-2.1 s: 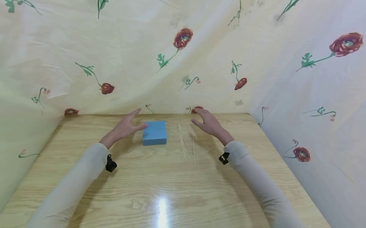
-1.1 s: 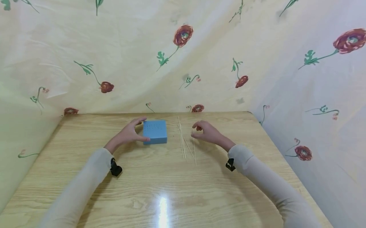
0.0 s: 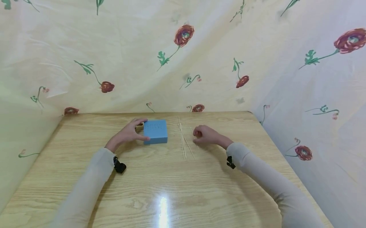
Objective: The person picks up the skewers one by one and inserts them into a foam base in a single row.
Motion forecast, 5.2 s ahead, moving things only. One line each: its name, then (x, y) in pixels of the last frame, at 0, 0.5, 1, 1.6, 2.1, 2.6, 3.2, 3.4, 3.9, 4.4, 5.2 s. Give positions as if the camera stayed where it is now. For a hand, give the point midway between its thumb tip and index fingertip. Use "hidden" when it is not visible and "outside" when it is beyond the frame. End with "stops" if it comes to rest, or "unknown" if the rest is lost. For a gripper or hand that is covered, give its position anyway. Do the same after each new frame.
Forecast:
thin wooden skewer: (197, 145) (204, 138) (204, 138) (202, 136) (201, 135) (200, 135) (200, 135) (200, 135) (199, 131) (196, 118) (182, 103)
right hand: (200, 139) (204, 136) (204, 135) (205, 135) (205, 136) (205, 136) (204, 137) (204, 136) (202, 130) (202, 118) (187, 104)

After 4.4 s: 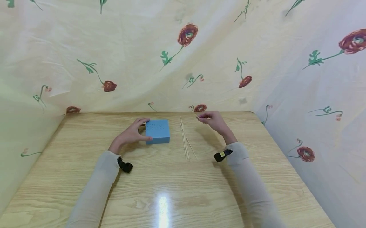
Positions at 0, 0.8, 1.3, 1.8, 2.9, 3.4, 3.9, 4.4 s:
thin wooden skewer: (198, 118) (185, 103) (173, 100) (168, 101) (154, 109) stops
right hand: (204, 118) (190, 104) (178, 102) (172, 103) (160, 110) (157, 111) stops

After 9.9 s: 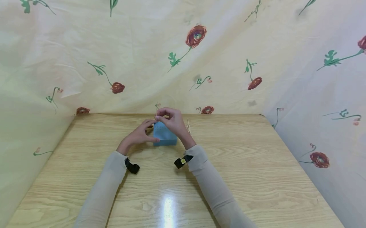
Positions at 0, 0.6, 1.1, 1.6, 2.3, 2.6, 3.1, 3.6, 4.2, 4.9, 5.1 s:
right hand: (161, 116) (161, 116) (160, 114) (158, 114) (159, 114) (160, 113) (166, 110) (179, 113) (192, 122) (198, 134) (198, 137)

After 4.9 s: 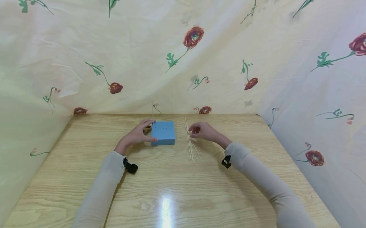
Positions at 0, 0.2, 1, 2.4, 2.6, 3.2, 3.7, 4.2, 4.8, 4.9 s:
thin wooden skewer: (193, 144) (193, 144) (193, 143) (193, 139) (192, 140) (193, 138) (193, 136) (193, 129) (193, 120) (193, 118)
right hand: (195, 134) (196, 136) (195, 137) (196, 139) (196, 139) (196, 138) (199, 135) (198, 128) (198, 119) (197, 117)

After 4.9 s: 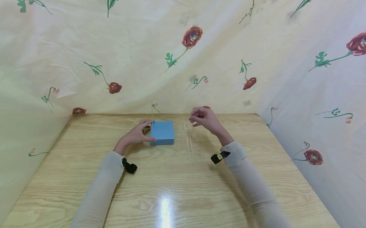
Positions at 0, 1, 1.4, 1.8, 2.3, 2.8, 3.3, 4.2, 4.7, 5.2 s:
thin wooden skewer: (192, 118) (181, 105) (172, 105) (166, 106) (161, 108) (159, 108) (157, 109) (156, 109) (155, 106) (154, 106)
right hand: (196, 117) (186, 106) (177, 107) (171, 108) (166, 109) (163, 110) (162, 111) (161, 112) (159, 109) (159, 108)

